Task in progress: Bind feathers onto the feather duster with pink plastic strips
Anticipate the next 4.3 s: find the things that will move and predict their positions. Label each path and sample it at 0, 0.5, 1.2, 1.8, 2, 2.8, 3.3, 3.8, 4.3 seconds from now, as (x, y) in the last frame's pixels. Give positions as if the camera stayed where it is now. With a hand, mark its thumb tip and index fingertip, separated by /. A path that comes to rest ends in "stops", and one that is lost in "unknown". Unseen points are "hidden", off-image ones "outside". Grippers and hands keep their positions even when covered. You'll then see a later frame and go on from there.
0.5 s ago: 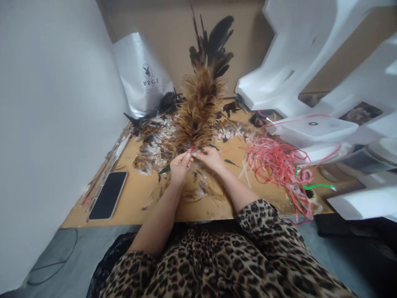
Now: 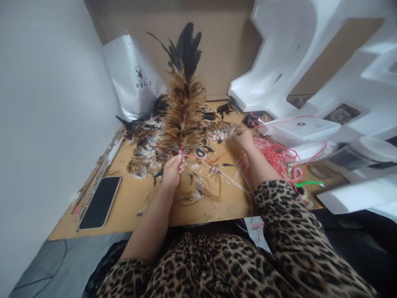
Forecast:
brown and black feather duster: (185, 98) (184, 99) (177, 110) (184, 105) (186, 102) (180, 100) (176, 100) (173, 99) (173, 100)
pink plastic strip: (205, 161) (207, 162) (199, 161) (184, 158) (184, 158) (183, 158) (181, 155) stops
small tuft of brown feathers: hidden (243, 132) (212, 128) (184, 147) (183, 147) (185, 146) hidden hidden hidden
right hand: (231, 137)/(231, 140) (243, 139)/(245, 137) (212, 138)/(216, 140) (183, 154)/(186, 155) (183, 155)/(187, 156) (184, 156)/(185, 157) (182, 156)/(184, 158) (183, 157)/(185, 158) (184, 157)/(189, 159)

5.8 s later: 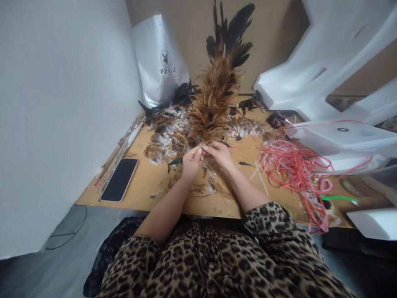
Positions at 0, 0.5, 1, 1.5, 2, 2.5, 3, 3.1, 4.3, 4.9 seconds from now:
brown and black feather duster: (218, 85) (223, 85) (218, 83) (226, 87) (282, 112) (246, 133) (217, 57) (221, 58) (239, 81) (223, 80)
pink plastic strip: (203, 149) (204, 149) (203, 148) (202, 151) (215, 150) (246, 113) (216, 147) (211, 153) (240, 174) (242, 176)
left hand: (203, 149)/(206, 149) (204, 150)/(206, 148) (201, 149)/(203, 151) (200, 151)/(202, 147) (209, 159)/(212, 150) (194, 158)/(198, 155) (184, 155)/(182, 154) (193, 152)/(191, 152) (202, 157)/(203, 149) (209, 152)/(210, 150)
right hand: (204, 147)/(207, 150) (204, 147)/(210, 147) (203, 149)/(204, 153) (203, 154)/(201, 159) (209, 143)/(209, 142) (289, 63)/(294, 98) unknown

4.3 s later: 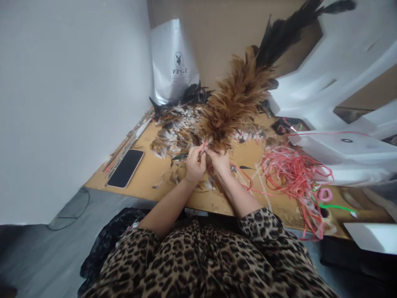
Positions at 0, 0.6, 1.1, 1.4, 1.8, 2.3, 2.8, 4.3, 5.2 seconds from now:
brown and black feather duster: (245, 84) (230, 83) (227, 93) (209, 91) (218, 94) (212, 96) (208, 93) (218, 92) (228, 84)
pink plastic strip: (239, 172) (241, 175) (240, 175) (241, 177) (248, 173) (250, 170) (228, 189) (247, 173) (244, 170)
small tuft of brown feathers: hidden hidden hidden hidden (270, 141) (271, 138) (218, 135) (207, 137) (209, 140)
left hand: (205, 154)/(206, 146) (211, 149)/(212, 148) (209, 149)/(209, 148) (201, 149)/(199, 148) (204, 150)/(202, 149) (203, 149)/(202, 149) (201, 148)/(202, 146) (202, 148)/(201, 146) (206, 150)/(207, 151)
right hand: (205, 147)/(206, 147) (210, 146)/(211, 150) (208, 147)/(210, 152) (242, 141)/(241, 145) (268, 141)/(276, 144) (274, 131)/(274, 134) (214, 138)/(221, 143) (210, 140)/(213, 148) (205, 147)/(209, 149)

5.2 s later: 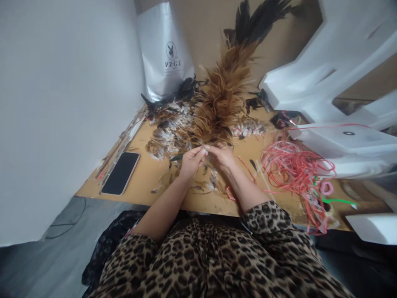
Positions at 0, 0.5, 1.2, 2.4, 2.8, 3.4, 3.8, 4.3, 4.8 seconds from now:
brown and black feather duster: (228, 77) (227, 78) (266, 124) (230, 54) (233, 73) (228, 85) (239, 81) (257, 68) (239, 76)
pink plastic strip: (248, 171) (250, 173) (244, 199) (210, 146) (256, 159) (255, 155) (254, 158) (260, 155) (258, 155)
left hand: (207, 150)/(207, 151) (201, 148)/(203, 156) (206, 156)/(207, 147) (193, 143)/(191, 148) (205, 148)/(204, 151) (205, 148)/(204, 151) (211, 151)/(212, 142) (217, 139)/(219, 145) (215, 142)/(215, 148)

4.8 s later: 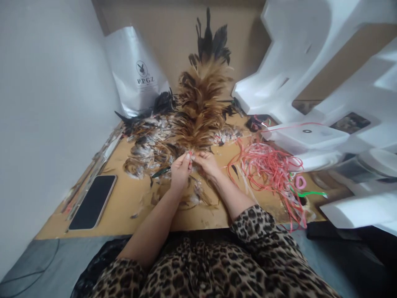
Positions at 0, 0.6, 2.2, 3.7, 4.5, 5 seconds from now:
brown and black feather duster: (203, 91) (187, 92) (184, 107) (186, 103) (185, 94) (177, 96)
pink plastic strip: (233, 162) (201, 159) (212, 170) (223, 172) (187, 157) (212, 170)
small tuft of brown feathers: hidden hidden (231, 137) (185, 149) (182, 150) hidden
left hand: (191, 155)/(193, 160) (183, 154)/(185, 159) (185, 157)/(186, 160) (183, 157)/(188, 159) (183, 155)/(185, 155) (180, 155)/(181, 154)
right hand: (191, 157)/(192, 159) (197, 153)/(198, 161) (233, 129)/(236, 135) (185, 157)/(190, 156) (191, 169)/(190, 167) (212, 149)/(209, 148)

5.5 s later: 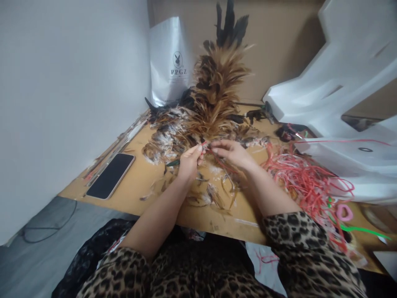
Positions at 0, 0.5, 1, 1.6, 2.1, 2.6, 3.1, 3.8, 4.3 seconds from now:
brown and black feather duster: (220, 79) (238, 81) (244, 109) (273, 118) (253, 137) (213, 38) (227, 82) (235, 101) (237, 109)
pink plastic strip: (210, 148) (209, 148) (207, 150) (212, 149) (262, 119) (230, 135) (200, 150) (248, 178) (248, 179)
left hand: (205, 146)/(205, 148) (204, 149)/(206, 148) (204, 152)/(208, 148) (212, 159)/(216, 152) (204, 155)/(207, 152) (183, 154)/(181, 153) (201, 153)/(200, 151) (204, 159)/(204, 158) (202, 158)/(204, 154)
right hand: (212, 150)/(210, 147) (206, 150)/(207, 155) (211, 155)/(210, 158) (212, 145)/(214, 143) (297, 98)/(296, 108) unknown

